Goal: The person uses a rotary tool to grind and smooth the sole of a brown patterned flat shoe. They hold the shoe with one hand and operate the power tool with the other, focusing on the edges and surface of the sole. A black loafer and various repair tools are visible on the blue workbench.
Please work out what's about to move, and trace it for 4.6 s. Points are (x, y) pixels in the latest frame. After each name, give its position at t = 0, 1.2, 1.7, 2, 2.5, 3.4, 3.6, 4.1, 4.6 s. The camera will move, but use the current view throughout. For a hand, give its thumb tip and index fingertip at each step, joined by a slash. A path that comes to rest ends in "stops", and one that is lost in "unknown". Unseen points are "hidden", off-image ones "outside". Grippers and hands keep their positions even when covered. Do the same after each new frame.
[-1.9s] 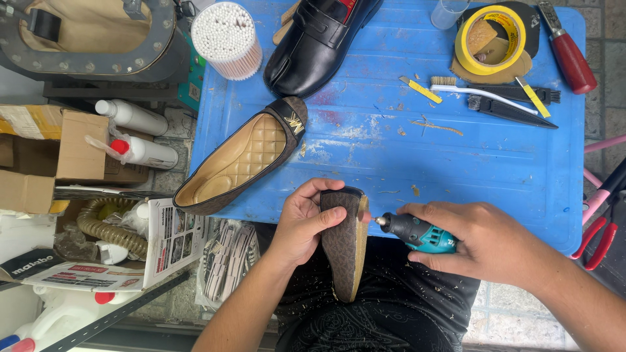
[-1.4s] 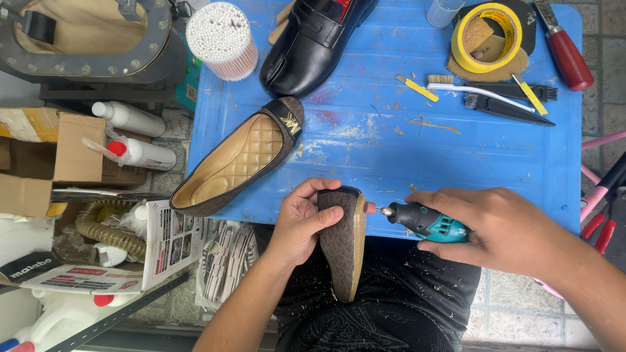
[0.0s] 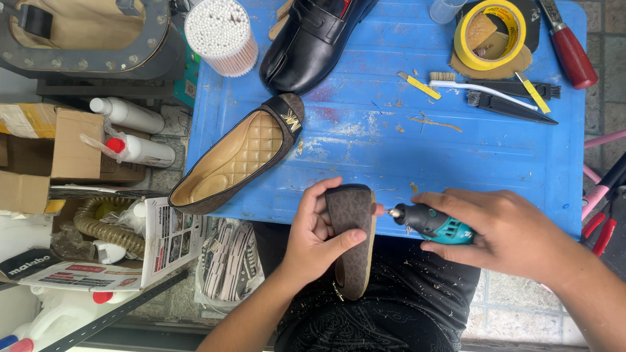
brown patterned flat shoe: (353, 240) (357, 199) stops
teal and black rotary tool: (447, 228) (456, 156) (453, 159) (450, 163) (449, 167) (454, 155) (452, 154) (449, 159) (450, 160)
left hand: (360, 231)/(342, 181) (373, 130)/(381, 124) (372, 132)/(374, 130) (372, 132)/(374, 130) (371, 129)/(372, 129) (371, 112)/(375, 120) stops
right hand: (427, 254)/(415, 204) (434, 179)/(432, 132) (427, 183)/(426, 133) (425, 186)/(423, 138) (424, 191)/(423, 140) (425, 176)/(426, 131) (425, 176)/(428, 128) (422, 183)/(423, 134) (424, 183)/(426, 135)

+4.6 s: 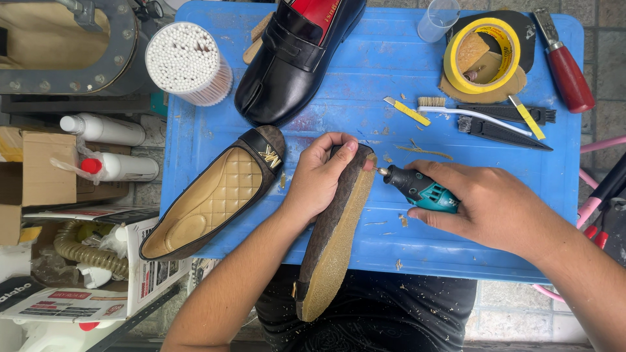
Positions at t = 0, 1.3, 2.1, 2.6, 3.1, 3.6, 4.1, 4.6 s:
brown patterned flat shoe: (335, 233) (335, 233) (336, 233) (336, 233) (334, 234) (335, 232) (345, 199) (333, 200)
teal and black rotary tool: (434, 196) (437, 197) (435, 201) (434, 208) (432, 208) (431, 223) (524, 250) (470, 186)
left hand: (356, 144)/(360, 145) (354, 144)/(360, 146) (355, 147)/(359, 147) (354, 147)/(359, 149) (354, 146)/(359, 146) (353, 148)/(357, 149) (366, 159)/(391, 119) (354, 133)/(380, 131)
right hand: (407, 220)/(409, 165) (409, 224)/(408, 165) (408, 227)/(405, 169) (410, 234)/(402, 179) (410, 231)/(405, 177) (410, 248)/(401, 193) (525, 242)/(479, 211) (494, 185)/(437, 152)

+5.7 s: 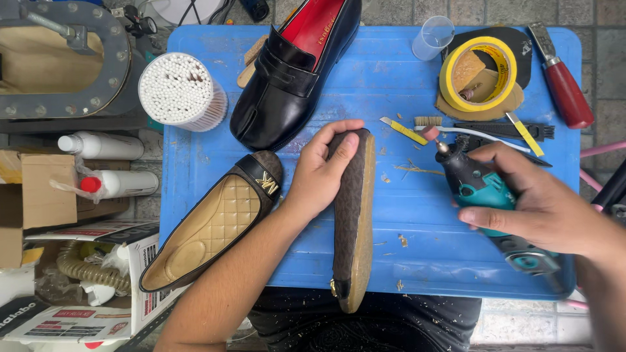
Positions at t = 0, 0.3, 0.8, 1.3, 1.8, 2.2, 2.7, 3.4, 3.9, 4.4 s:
teal and black rotary tool: (491, 205) (467, 196) (455, 197) (452, 198) (451, 203) (449, 213) (449, 209) (450, 223) (453, 194) (451, 195)
left hand: (356, 140)/(363, 127) (364, 154)/(366, 128) (363, 171)/(370, 133) stops
right hand: (460, 219)/(455, 168) (446, 225)/(432, 172) (431, 224)/(420, 172) (425, 224)/(418, 167) (427, 231)/(418, 172) (428, 240)/(415, 183) (426, 240)/(418, 177) (433, 251)/(411, 199) (429, 221)/(421, 163) (427, 222)/(421, 166)

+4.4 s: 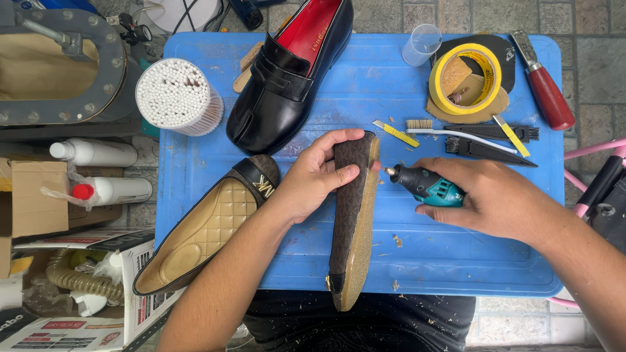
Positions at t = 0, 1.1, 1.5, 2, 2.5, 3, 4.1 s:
teal and black rotary tool: (442, 191) (442, 192) (438, 207) (439, 215) (437, 223) (443, 204) (440, 217)
right hand: (420, 218)/(412, 163) (421, 219)/(411, 163) (418, 235)/(410, 176) (421, 241)/(407, 183) (417, 250)/(407, 196) (421, 232)/(414, 174) (423, 246)/(408, 190)

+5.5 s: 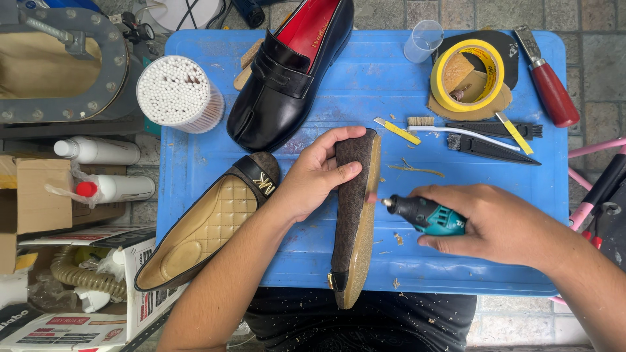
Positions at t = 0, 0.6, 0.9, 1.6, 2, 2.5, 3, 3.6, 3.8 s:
brown patterned flat shoe: (356, 217) (354, 216) (355, 216) (354, 217) (356, 218) (353, 217) (355, 218) (354, 221) (345, 245)
teal and black rotary tool: (442, 219) (438, 230) (438, 237) (440, 226) (443, 219) (437, 237) (447, 252) (496, 286) (495, 292)
left hand: (358, 168)/(365, 134) (357, 166)/(363, 135) (358, 166)/(364, 133) (359, 166)/(365, 133) (360, 166)/(366, 131) (358, 166)/(363, 133) (363, 168)/(370, 149) (359, 219)/(357, 161) (344, 260)/(344, 196)
right hand: (425, 247)/(409, 193) (419, 259)/(407, 211) (424, 266)/(405, 219) (424, 254)/(412, 202) (422, 248)/(411, 194) (417, 264)/(405, 210) (421, 278)/(412, 227) (468, 294)/(471, 252) (469, 302)/(483, 256)

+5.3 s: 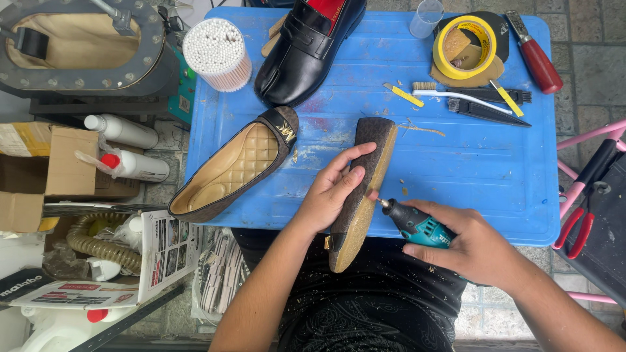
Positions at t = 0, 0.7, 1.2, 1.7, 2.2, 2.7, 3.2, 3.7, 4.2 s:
teal and black rotary tool: (430, 232) (427, 240) (425, 240) (425, 249) (428, 242) (428, 246) (442, 237) (432, 242) (429, 242)
right hand: (408, 254)/(403, 204) (405, 264)/(398, 213) (405, 265)/(394, 213) (405, 272)/(394, 221) (407, 268)/(399, 215) (408, 270)/(395, 216) (416, 261)/(409, 205) (412, 268)/(404, 217) (406, 267)/(399, 215)

